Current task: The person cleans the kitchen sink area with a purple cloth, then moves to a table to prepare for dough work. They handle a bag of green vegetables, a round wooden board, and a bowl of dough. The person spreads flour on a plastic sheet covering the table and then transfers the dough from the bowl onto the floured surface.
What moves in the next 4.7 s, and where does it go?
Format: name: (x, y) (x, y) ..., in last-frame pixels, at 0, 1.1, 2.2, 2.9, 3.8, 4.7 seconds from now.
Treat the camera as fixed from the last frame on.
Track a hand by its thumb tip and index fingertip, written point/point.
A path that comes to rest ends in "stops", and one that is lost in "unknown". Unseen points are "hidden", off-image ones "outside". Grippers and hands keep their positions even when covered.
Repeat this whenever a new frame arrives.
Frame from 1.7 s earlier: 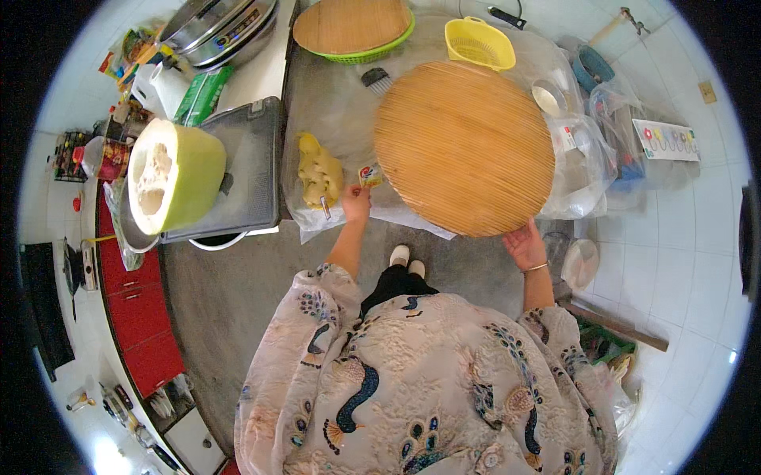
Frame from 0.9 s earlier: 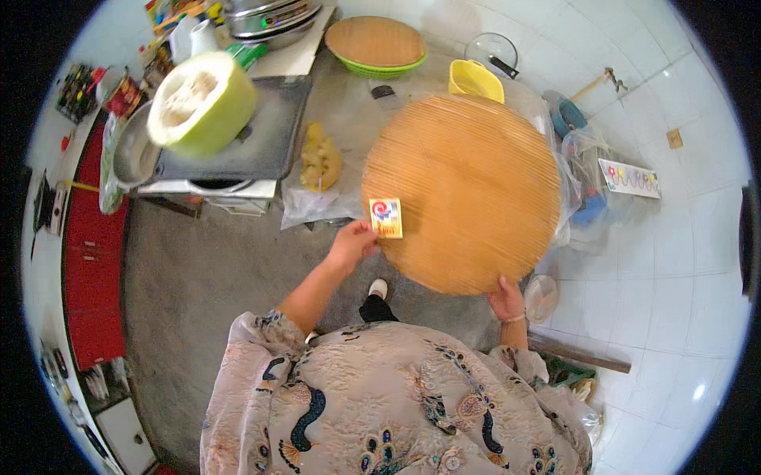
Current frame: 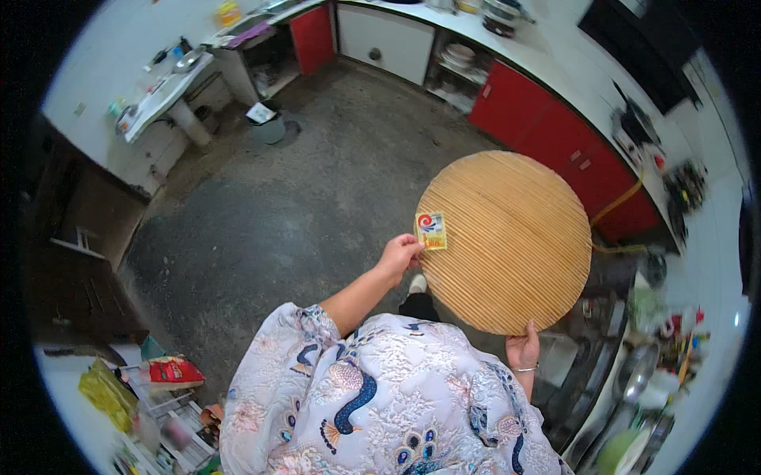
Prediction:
large round bamboo board: (503, 242) (358, 106) (344, 96) (433, 191) (500, 467) (648, 468)
small yellow yeast packet: (432, 230) (289, 125) (281, 124) hidden hidden hidden
left hand: (424, 244)/(423, 246) (287, 132)/(288, 132) (276, 138)/(278, 139) (392, 148)/(394, 153) (563, 408)/(559, 416) (679, 417)/(677, 421)
right hand: (534, 323)/(530, 310) (381, 125)/(381, 122) (349, 91)/(353, 94) (417, 220)/(412, 229) outside outside

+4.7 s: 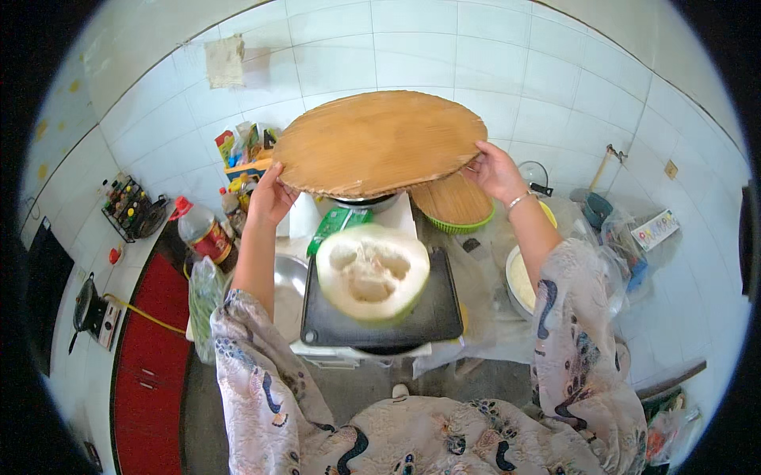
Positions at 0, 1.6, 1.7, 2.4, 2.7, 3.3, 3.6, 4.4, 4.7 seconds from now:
large round bamboo board: (379, 142) (350, 143) stops
clear plastic bag with red flower hooks: (609, 273) (609, 273) (609, 273) (584, 282) (587, 278) (597, 273) (601, 271) (620, 329) (624, 382)
left hand: (278, 165)/(287, 160) (487, 283)/(485, 279) (498, 297)/(498, 295) (575, 303)/(565, 276) (571, 298)/(552, 284) (574, 260)/(571, 260) (590, 245)/(586, 243) (676, 295)/(675, 294) (695, 356)/(694, 356)
right hand: (479, 141)/(468, 142) (582, 302)/(577, 304) (586, 307)/(583, 309) (605, 266)/(605, 264) (619, 251)/(618, 252) (637, 241)/(636, 239) (649, 233)/(648, 233) (678, 299)/(688, 289) (657, 380)/(678, 389)

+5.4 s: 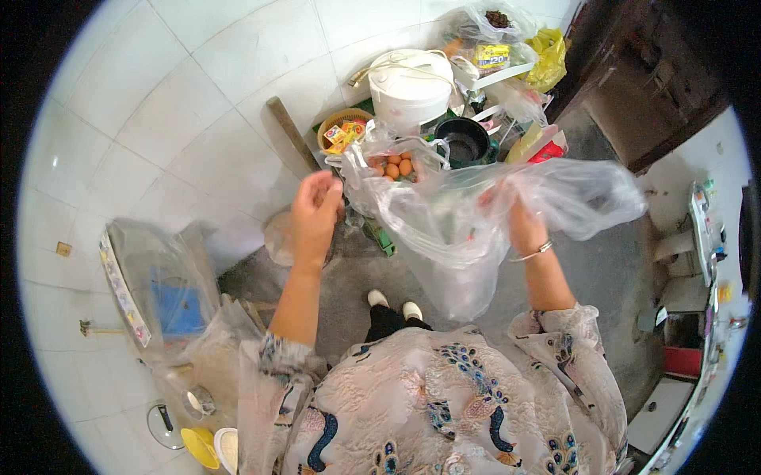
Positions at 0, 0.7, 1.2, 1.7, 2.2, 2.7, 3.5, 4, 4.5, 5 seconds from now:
clear plastic bag with red flower hooks: (464, 237) (481, 118) (395, 161) (388, 159) (434, 184) (434, 184) hidden hidden hidden hidden
plastic bag of eggs: (392, 169) (390, 192) (386, 200) (382, 197) (382, 197) hidden hidden hidden hidden hidden
metal flour sieve: (200, 401) (200, 401) (200, 401) (200, 401) (200, 401) (200, 401) (200, 401) (203, 399) (192, 415) (195, 418)
wooden-handled white brush: (194, 375) (194, 375) (194, 375) (194, 375) (194, 375) (194, 375) (194, 375) (194, 375) (191, 372) (227, 358)
translucent plastic sheet: (214, 368) (214, 368) (214, 368) (214, 368) (214, 368) (214, 368) (214, 368) (214, 368) (214, 368) (229, 394)
left hand: (342, 189)/(332, 174) (371, 237)/(378, 226) (381, 234)/(375, 213) (386, 158)/(369, 142) (346, 249)/(331, 242) (281, 402)/(282, 399) (235, 407)/(237, 407) (228, 397)/(231, 395) (226, 421)/(229, 418) (226, 424)/(228, 421)
right hand: (506, 184)/(489, 197) (460, 29)/(447, 31) (412, 89)/(402, 90) (386, 119)/(397, 104) (428, 159)/(415, 138) (289, 199)/(277, 189) (214, 370)/(215, 369) (238, 364)/(241, 363) (214, 368)/(216, 363) (256, 338)/(251, 331)

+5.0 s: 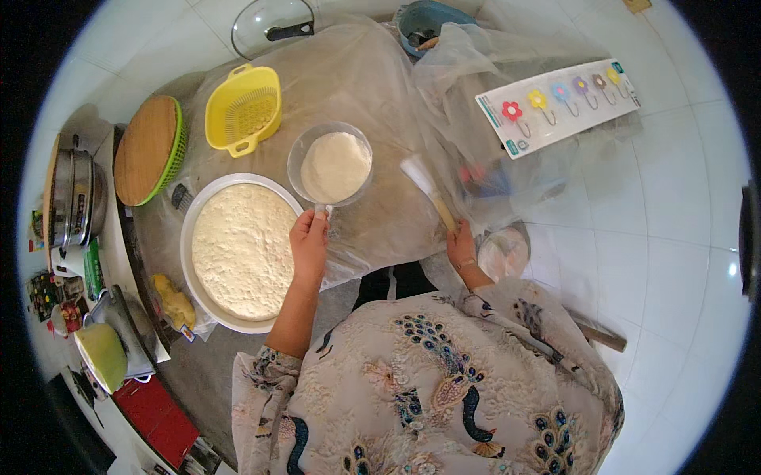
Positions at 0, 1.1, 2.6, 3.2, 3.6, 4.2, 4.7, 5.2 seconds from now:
metal flour sieve: (331, 165) (350, 264) (377, 194) (390, 158) stops
wooden-handled white brush: (430, 194) (283, 64) (449, 191) (438, 201) hidden hidden hidden hidden
translucent plastic sheet: (375, 202) (306, 132) (253, 209) stops
yellow plastic colander: (243, 110) (243, 110) (243, 110) (243, 110) (243, 110) (159, 103) (123, 134) (123, 134)
left hand: (322, 212)/(329, 217) (338, 291)/(343, 292) (374, 225)/(375, 231) (328, 267)/(327, 258) (275, 324)/(284, 319) (274, 327)/(281, 327) (280, 328)/(286, 328) (280, 331)/(286, 330)
right hand: (449, 229)/(457, 219) (316, 96)/(323, 69) (458, 219)/(468, 199) (442, 217)/(443, 201) (263, 135)/(266, 140) (187, 98)/(190, 99) (186, 193)/(186, 184) (186, 191)/(183, 179)

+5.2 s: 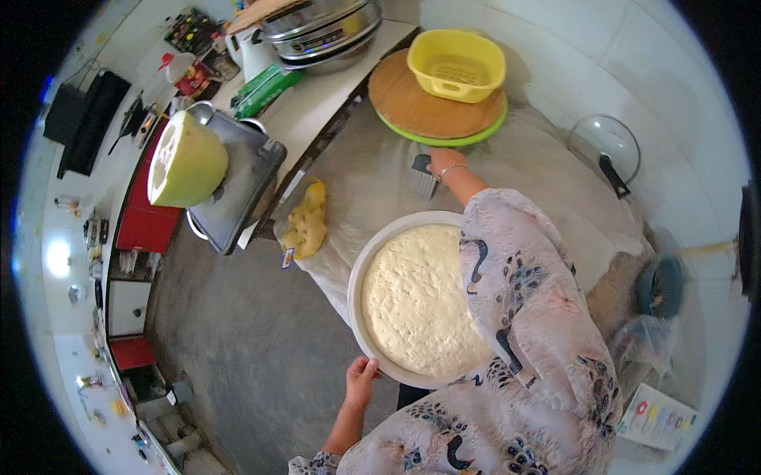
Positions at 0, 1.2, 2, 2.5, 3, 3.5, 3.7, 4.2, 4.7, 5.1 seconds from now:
black-handled crinkle cutter: (424, 173) (436, 123) stops
white bowl of dough: (426, 299) (431, 304) (365, 217) (354, 231) stops
yellow mesh bag of ginger: (306, 222) (306, 222) (309, 221) (309, 218) (302, 246) (296, 280) (291, 289) (275, 303) (275, 292) (305, 223)
left hand: (374, 360)/(378, 363) (365, 330)/(374, 340) (313, 216)/(320, 218) (327, 243)/(307, 205) (303, 264)/(281, 244) (296, 292)/(294, 283) (291, 301)/(289, 291) (276, 316)/(277, 304) (281, 304)/(283, 295) (265, 336)/(270, 331)
right hand: (428, 169)/(436, 155) (515, 241)/(518, 252) (484, 203)/(488, 217) (510, 243)/(504, 251) (504, 271)/(496, 278) (459, 303)/(459, 307) (402, 315)/(402, 318) (298, 316)/(304, 311) (297, 301)/(302, 299) (313, 233)/(323, 229)

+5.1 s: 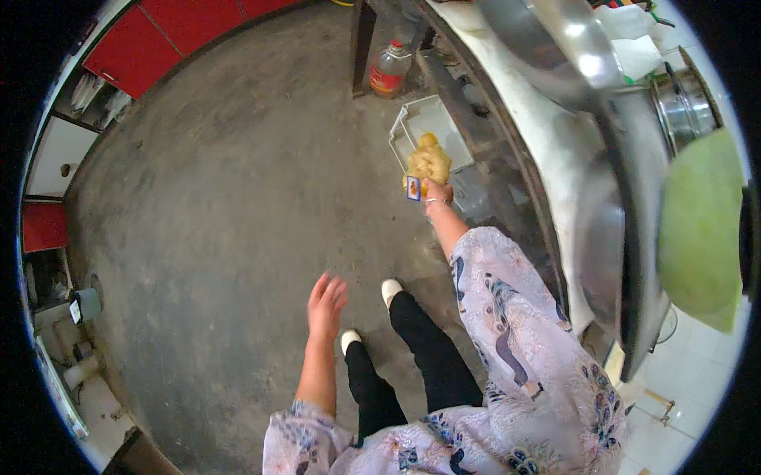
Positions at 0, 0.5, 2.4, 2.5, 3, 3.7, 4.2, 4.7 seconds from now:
translucent plastic sheet: hidden hidden (583, 304) (585, 305) (601, 290) (589, 281) (591, 246) (613, 251)
white bowl of dough: (615, 362) (615, 362) (601, 245) (602, 246) (578, 220) (544, 201) (527, 195) (527, 197)
yellow mesh bag of ginger: (427, 164) (455, 142) hidden hidden hidden hidden hidden hidden
left hand: (334, 285)/(329, 275) (320, 362)/(320, 356) (526, 250)/(524, 262) (527, 249)/(525, 262) (504, 204)/(499, 214) (462, 205)/(464, 232) (501, 286)/(497, 299) (503, 259)/(504, 266)
right hand: (429, 179)/(437, 180) (470, 198)/(468, 193) (511, 294)/(501, 292) (516, 290)/(507, 289) (575, 225)/(564, 216) (560, 320)/(550, 317) (602, 228)/(593, 230) (615, 252)/(613, 249)

